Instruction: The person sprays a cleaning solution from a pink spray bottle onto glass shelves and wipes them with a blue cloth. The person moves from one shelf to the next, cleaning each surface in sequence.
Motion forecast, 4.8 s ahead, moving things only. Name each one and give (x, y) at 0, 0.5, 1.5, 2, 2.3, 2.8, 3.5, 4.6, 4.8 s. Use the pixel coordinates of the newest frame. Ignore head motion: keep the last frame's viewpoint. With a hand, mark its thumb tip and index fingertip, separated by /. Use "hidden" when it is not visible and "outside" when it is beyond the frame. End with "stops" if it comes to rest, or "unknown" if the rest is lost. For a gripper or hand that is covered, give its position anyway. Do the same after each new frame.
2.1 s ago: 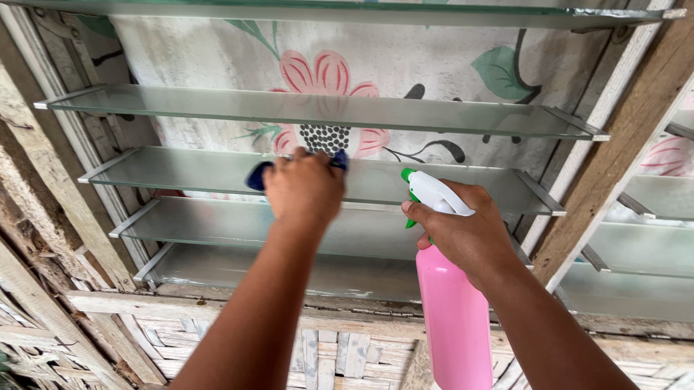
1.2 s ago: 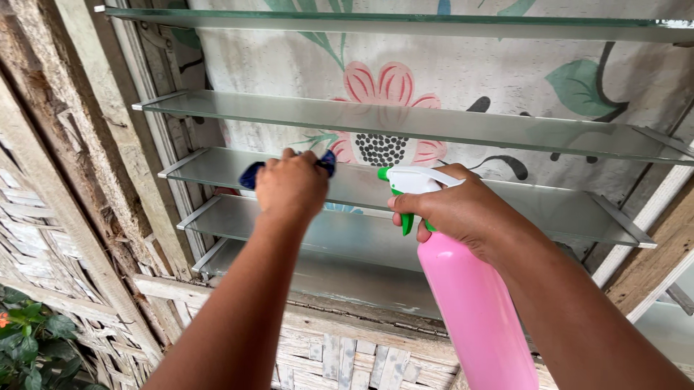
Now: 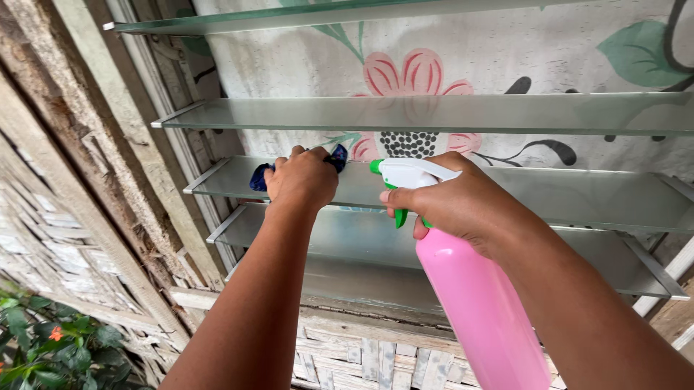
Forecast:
pink spray bottle: (466, 276) (483, 272) (443, 273) (433, 275) (454, 282) (501, 295) (588, 313) outside outside
dark blue cloth: (297, 169) (293, 166) (249, 164) (235, 162) (255, 164) (273, 168) (328, 166) (428, 168) (491, 171)
left hand: (323, 169)/(327, 157) (317, 169)/(318, 158) (277, 160)/(270, 152) (266, 155)/(256, 149) (288, 159)/(277, 153) (306, 160)/(297, 156) (360, 162)/(351, 153) (464, 169)/(447, 155) (534, 178)/(518, 168)
right hand: (379, 197)/(388, 202) (401, 190)/(412, 188) (353, 202)/(376, 191) (347, 210)/(368, 197) (360, 212)/(374, 207) (410, 215)/(423, 205) (495, 220)/(496, 219) (590, 234)/(588, 234) (630, 229)/(622, 229)

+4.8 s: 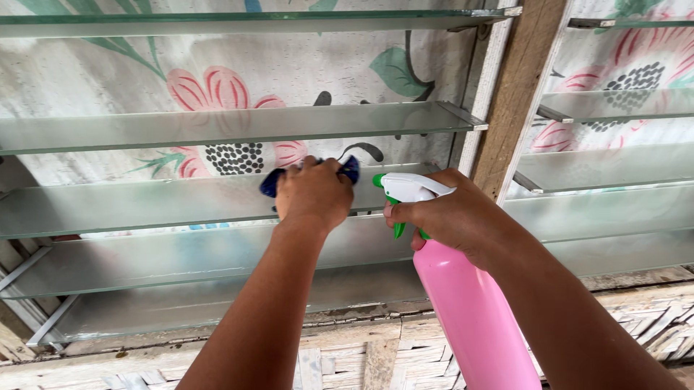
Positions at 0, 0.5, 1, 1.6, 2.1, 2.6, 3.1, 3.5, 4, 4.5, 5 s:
pink spray bottle: (460, 288) (510, 290) (537, 291) (527, 277) (537, 284) (528, 286) (533, 290) (528, 296) (518, 297) (542, 297) (545, 292)
dark blue cloth: (309, 178) (325, 173) (367, 170) (398, 172) (349, 171) (381, 179) (381, 178) (340, 180) (371, 174) (378, 169) (392, 171)
left hand: (340, 180)/(333, 173) (361, 171)/(347, 165) (402, 172)/(387, 164) (435, 176)/(422, 171) (381, 169)/(366, 161) (414, 179)/(403, 173) (415, 177)/(403, 170) (376, 178)/(366, 167) (404, 175)/(399, 167) (413, 167)/(402, 166) (422, 169)/(413, 164)
right hand: (385, 212)/(387, 212) (424, 206)/(432, 200) (460, 200)/(467, 208) (472, 193)/(495, 180) (465, 210)/(468, 205) (454, 216)/(470, 198) (457, 217)/(462, 205) (453, 221)/(445, 202) (459, 215)/(461, 202) (473, 225)/(482, 214) (479, 212)/(502, 203)

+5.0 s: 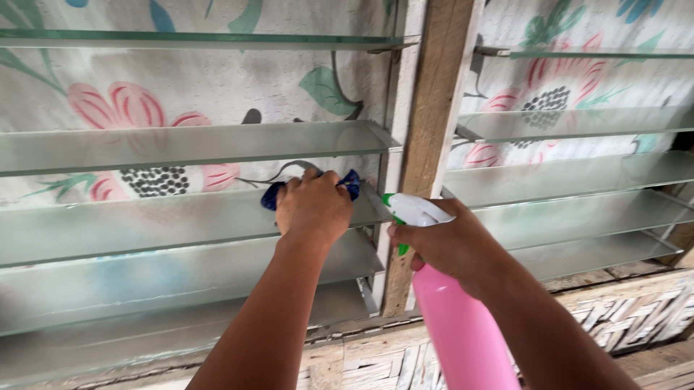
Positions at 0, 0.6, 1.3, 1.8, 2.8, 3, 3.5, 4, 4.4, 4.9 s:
pink spray bottle: (453, 305) (460, 301) (462, 307) (429, 316) (415, 298) (411, 300) (423, 299) (417, 298) (416, 300) (407, 304)
dark blue cloth: (310, 192) (321, 184) (269, 192) (240, 205) (243, 207) (203, 211) (288, 207) (282, 204) (312, 198) (237, 210)
left hand: (339, 189)/(333, 185) (351, 188)/(344, 188) (300, 188)/(296, 183) (274, 199)/(269, 198) (278, 203)/(272, 196) (241, 206)/(236, 196) (320, 206)/(317, 199) (317, 203)/(311, 196) (342, 204)/(335, 197) (274, 209)/(262, 205)
right hand: (390, 231)/(413, 219) (392, 223)/(414, 216) (393, 226)/(398, 227) (345, 238)/(355, 230) (365, 224)/(367, 208) (361, 226)/(369, 207) (367, 228)/(373, 208) (369, 225)/(366, 212) (374, 232)/(375, 215) (361, 231)/(360, 220)

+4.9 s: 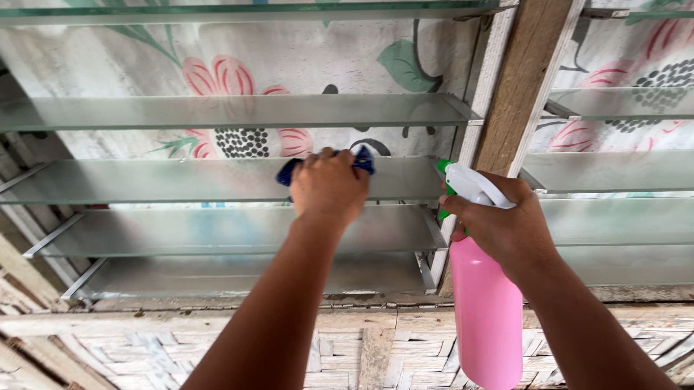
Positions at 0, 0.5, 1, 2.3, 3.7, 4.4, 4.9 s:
pink spray bottle: (485, 280) (461, 280) (418, 319) (414, 315) (413, 315) (399, 308) (411, 308)
dark blue cloth: (325, 169) (320, 205) (265, 228) (236, 230) (289, 234) (290, 241) (289, 240)
left hand: (359, 171)/(348, 166) (342, 220)/(348, 198) (289, 224)/(283, 214) (266, 224)/(256, 211) (301, 226)/(295, 209) (301, 207)/(300, 206) (298, 209)/(299, 205)
right hand: (445, 201)/(444, 190) (396, 223)/(392, 214) (340, 265)/(352, 251) (357, 255)/(372, 241) (357, 256)/(372, 236) (330, 247)/(348, 234) (347, 253)/(359, 256)

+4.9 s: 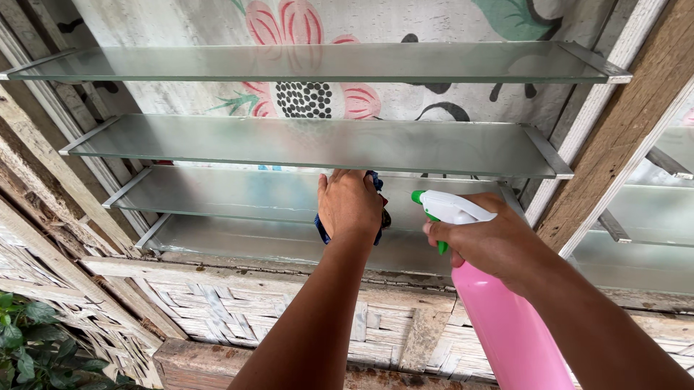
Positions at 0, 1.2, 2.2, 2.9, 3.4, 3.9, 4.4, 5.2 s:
pink spray bottle: (496, 301) (532, 306) (555, 327) (589, 325) (596, 316) (587, 318) (518, 306) (483, 299)
dark blue cloth: (355, 209) (377, 213) (396, 213) (456, 214) (458, 212) (409, 210) (350, 207) (334, 202)
left hand: (366, 177)/(367, 172) (402, 186)/(394, 186) (412, 183)/(414, 184) (490, 191)/(479, 184) (494, 197)/(485, 192) (434, 191)/(431, 197) (369, 184)/(372, 186) (347, 178)/(348, 179)
right hand: (424, 231)/(434, 235) (473, 233)/(490, 219) (467, 242)/(483, 241) (515, 238)/(524, 239) (528, 233)/(538, 235) (509, 233)/(515, 239) (423, 225)/(446, 245) (405, 234)/(421, 232)

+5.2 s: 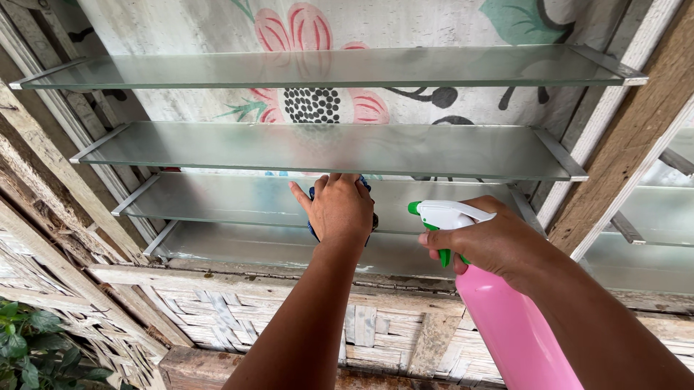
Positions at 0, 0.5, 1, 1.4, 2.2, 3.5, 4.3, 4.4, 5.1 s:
pink spray bottle: (499, 305) (494, 298) (512, 297) (512, 300) (438, 284) (431, 278) (436, 279) (435, 279) (453, 284)
dark blue cloth: (343, 209) (330, 208) (334, 206) (329, 207) (303, 202) (285, 208) (295, 204) (296, 204) (308, 202)
left hand: (356, 185)/(357, 186) (346, 181)/(343, 182) (352, 183)/(340, 185) (345, 182)/(337, 183) (316, 175)/(320, 178) (299, 185)/(296, 185) (311, 181)/(309, 175) (312, 183)/(308, 178) (330, 185)/(327, 179)
right hand: (418, 240)/(433, 238) (412, 229)/(425, 234) (426, 233)/(437, 233) (430, 234)/(440, 231) (366, 223)/(364, 206) (388, 210)/(397, 207) (382, 212)/(388, 205) (380, 212)/(386, 205) (372, 226)/(388, 230)

